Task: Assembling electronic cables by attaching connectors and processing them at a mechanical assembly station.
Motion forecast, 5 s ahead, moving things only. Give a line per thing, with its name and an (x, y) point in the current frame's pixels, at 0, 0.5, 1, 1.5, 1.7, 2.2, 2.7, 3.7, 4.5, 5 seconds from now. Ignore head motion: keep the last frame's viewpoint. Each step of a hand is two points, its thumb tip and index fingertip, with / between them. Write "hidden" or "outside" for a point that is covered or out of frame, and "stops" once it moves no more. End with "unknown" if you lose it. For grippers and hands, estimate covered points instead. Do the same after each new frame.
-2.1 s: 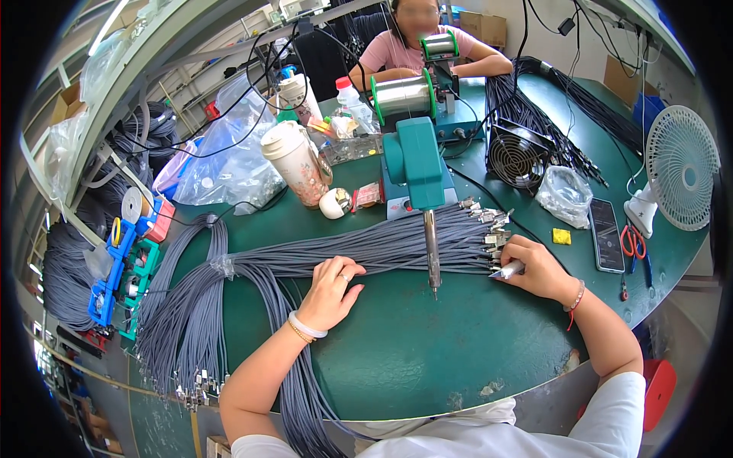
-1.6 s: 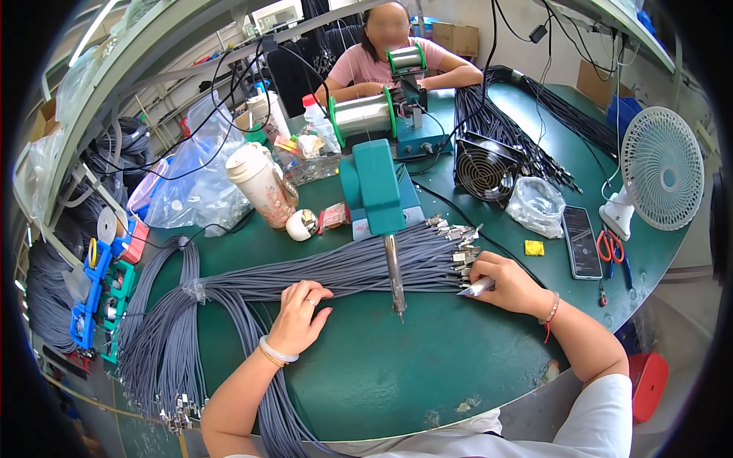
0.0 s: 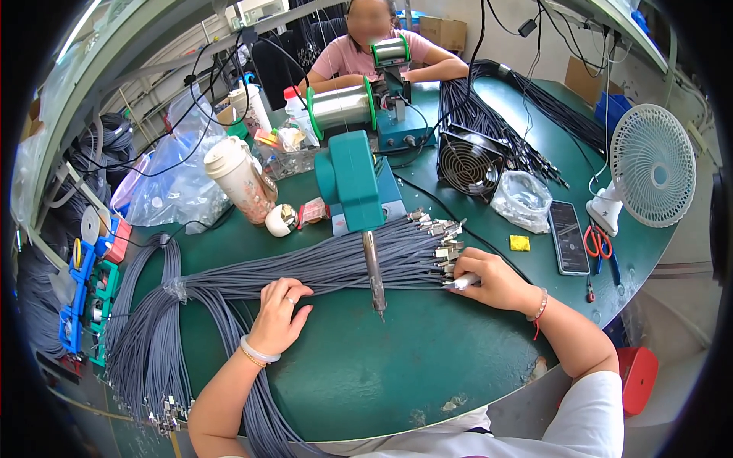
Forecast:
small white-handled knife: (463, 282) (467, 279) (463, 281) (461, 283) (454, 292) (417, 335) (415, 340) (436, 300) (458, 285) (459, 274)
left hand: (308, 309)/(309, 294) (310, 309)/(311, 293) (308, 313)/(308, 298) (306, 313)/(307, 299) (302, 326)/(301, 312) (238, 358)/(230, 343) (152, 339)/(149, 315) (248, 410)/(253, 381) (287, 328)/(290, 313) (298, 324)/(300, 309)
right hand: (458, 290)/(461, 278) (462, 290)/(465, 277) (458, 290)/(460, 280) (456, 293)/(460, 282) (449, 307)/(455, 294) (417, 348)/(413, 320) (406, 353)/(401, 304) (423, 311)/(424, 271) (441, 287)/(444, 277) (438, 285)/(448, 269)

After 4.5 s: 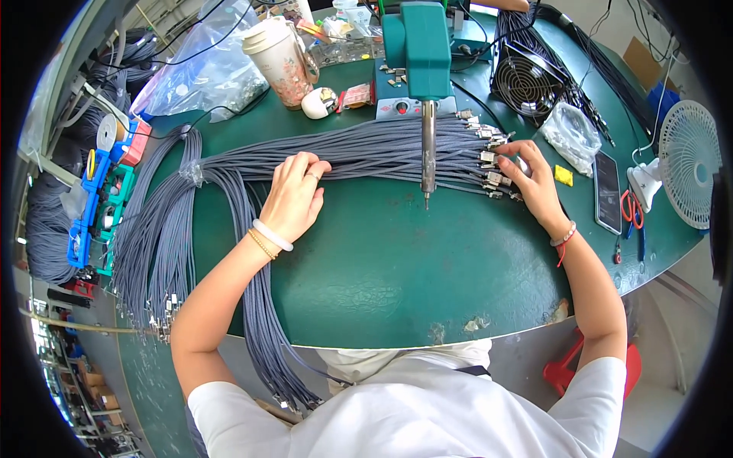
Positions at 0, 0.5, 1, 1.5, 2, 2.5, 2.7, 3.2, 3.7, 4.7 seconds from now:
small white-handled knife: (519, 167) (520, 158) (519, 158) (525, 152) (528, 144) (517, 152) (523, 143) (548, 181) hidden hidden
small bunch of grey cables with metal connectors: hidden hidden (358, 170) (368, 185) (359, 229) (379, 249) (387, 253) (318, 289) (265, 380) (242, 386)
left hand: (318, 189)/(326, 168) (330, 186)/(337, 166) (323, 181)/(329, 158) (339, 199)/(343, 184) (340, 231)/(353, 223) (374, 252)/(402, 236) (383, 260)/(405, 248) (420, 403)/(434, 385) outside outside
right hand: (502, 163)/(503, 157) (496, 163)/(508, 150) (494, 163)/(508, 151) (506, 147)/(509, 148) (509, 145)/(509, 144) (497, 154)/(502, 143) (503, 148)/(508, 136) (530, 186)/(532, 172) (523, 291)/(526, 276) (411, 336)/(430, 273)

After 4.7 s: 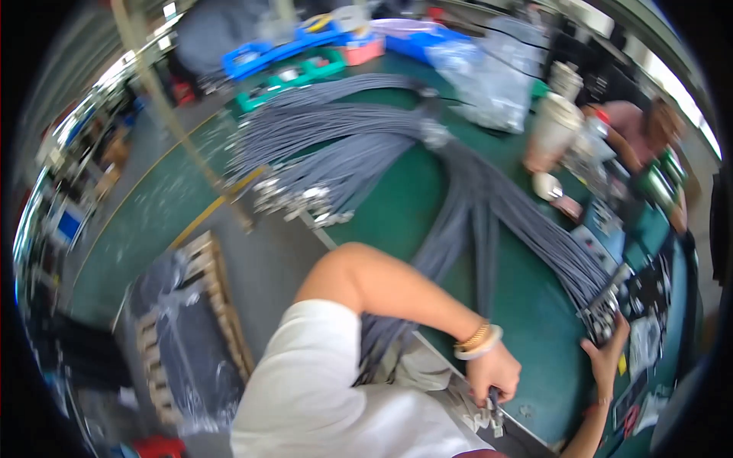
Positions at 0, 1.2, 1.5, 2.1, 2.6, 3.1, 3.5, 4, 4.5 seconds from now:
small white-handled knife: hidden (644, 311) (645, 311) (646, 302) (678, 356) (662, 391) (665, 395) (668, 398) hidden
small bunch of grey cables with metal connectors: (484, 286) (606, 278) (606, 280) (592, 266) (607, 281) (616, 291) (615, 284) (613, 275) (607, 258)
left hand: (479, 406)/(489, 402) (602, 346)/(610, 348) (602, 345)/(610, 348) (595, 341)/(604, 343) (600, 352)/(610, 355) (604, 352)/(612, 356) unknown
right hand: (584, 339)/(615, 312) (637, 313)/(651, 301) (637, 311)/(652, 299) (638, 305)/(654, 292) (681, 341)/(683, 337) (667, 379)/(665, 380) (671, 383)/(667, 383) (673, 385)/(666, 385) unknown

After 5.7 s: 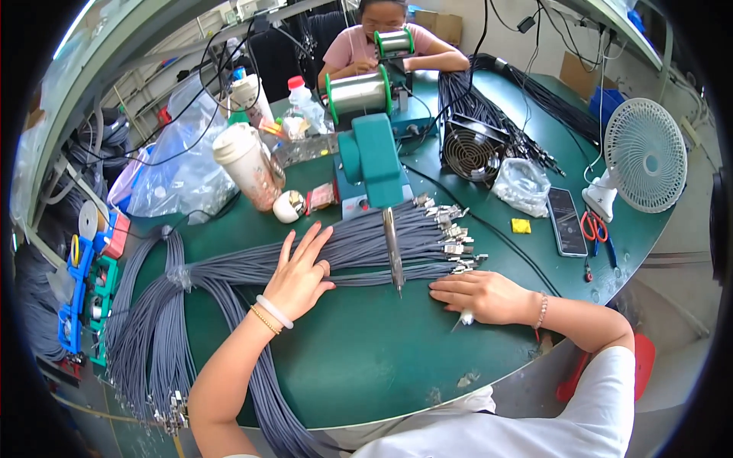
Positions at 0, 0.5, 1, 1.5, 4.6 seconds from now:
small white-handled knife: (465, 317) (463, 290) (491, 254) (518, 231) hidden
small bunch of grey cables with metal connectors: (349, 279) (348, 260) (348, 260) (354, 271) (349, 269)
left hand: (330, 287)/(322, 278) (330, 273)/(322, 263) (332, 273)/(326, 262) (337, 282)/(333, 268) (336, 279)/(332, 267)
right hand: (453, 313)/(438, 294) (449, 282)/(436, 267) (465, 249)/(462, 247) (494, 219)/(483, 238) unknown

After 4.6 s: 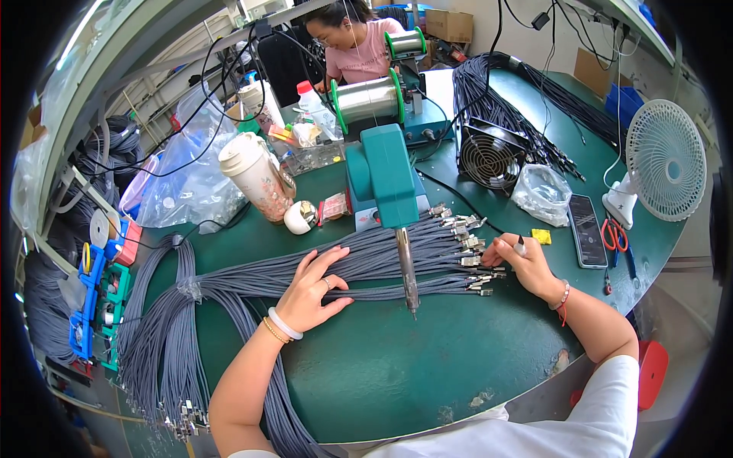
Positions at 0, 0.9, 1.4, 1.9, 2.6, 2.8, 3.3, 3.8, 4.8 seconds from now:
small white-handled knife: hidden (514, 264) (534, 289) (534, 383) outside outside (447, 309) (450, 296) hidden
small bunch of grey cables with metal connectors: (361, 294) (386, 375) (354, 416) (343, 423) (336, 426) (312, 427) (360, 385) (388, 353) hidden
grey cable with metal connector: hidden hidden hidden hidden hidden hidden (387, 341) (414, 323) hidden
left hand: (347, 304)/(343, 292) (375, 379)/(383, 368) (413, 456)/(421, 450) outside/(416, 453) (396, 457)/(398, 453) outside/(400, 457) (384, 353)/(387, 346) (412, 328)/(410, 324) unknown

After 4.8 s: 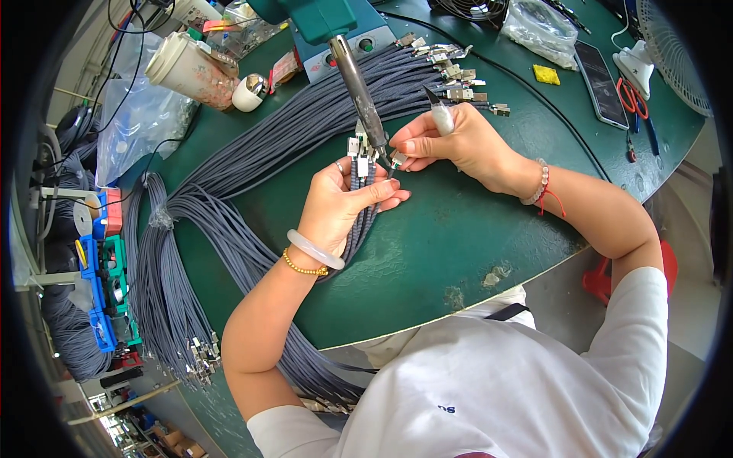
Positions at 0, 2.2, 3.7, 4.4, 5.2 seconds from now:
small white-handled knife: hidden (436, 123) (442, 127) (433, 158) (437, 164)
small bunch of grey cables with metal connectors: hidden (357, 231) (347, 238) (306, 240) (302, 244)
grey cable with metal connector: hidden (389, 174) (392, 250) stops
grey cable with metal connector: hidden hidden (387, 169) (360, 191) (360, 198)

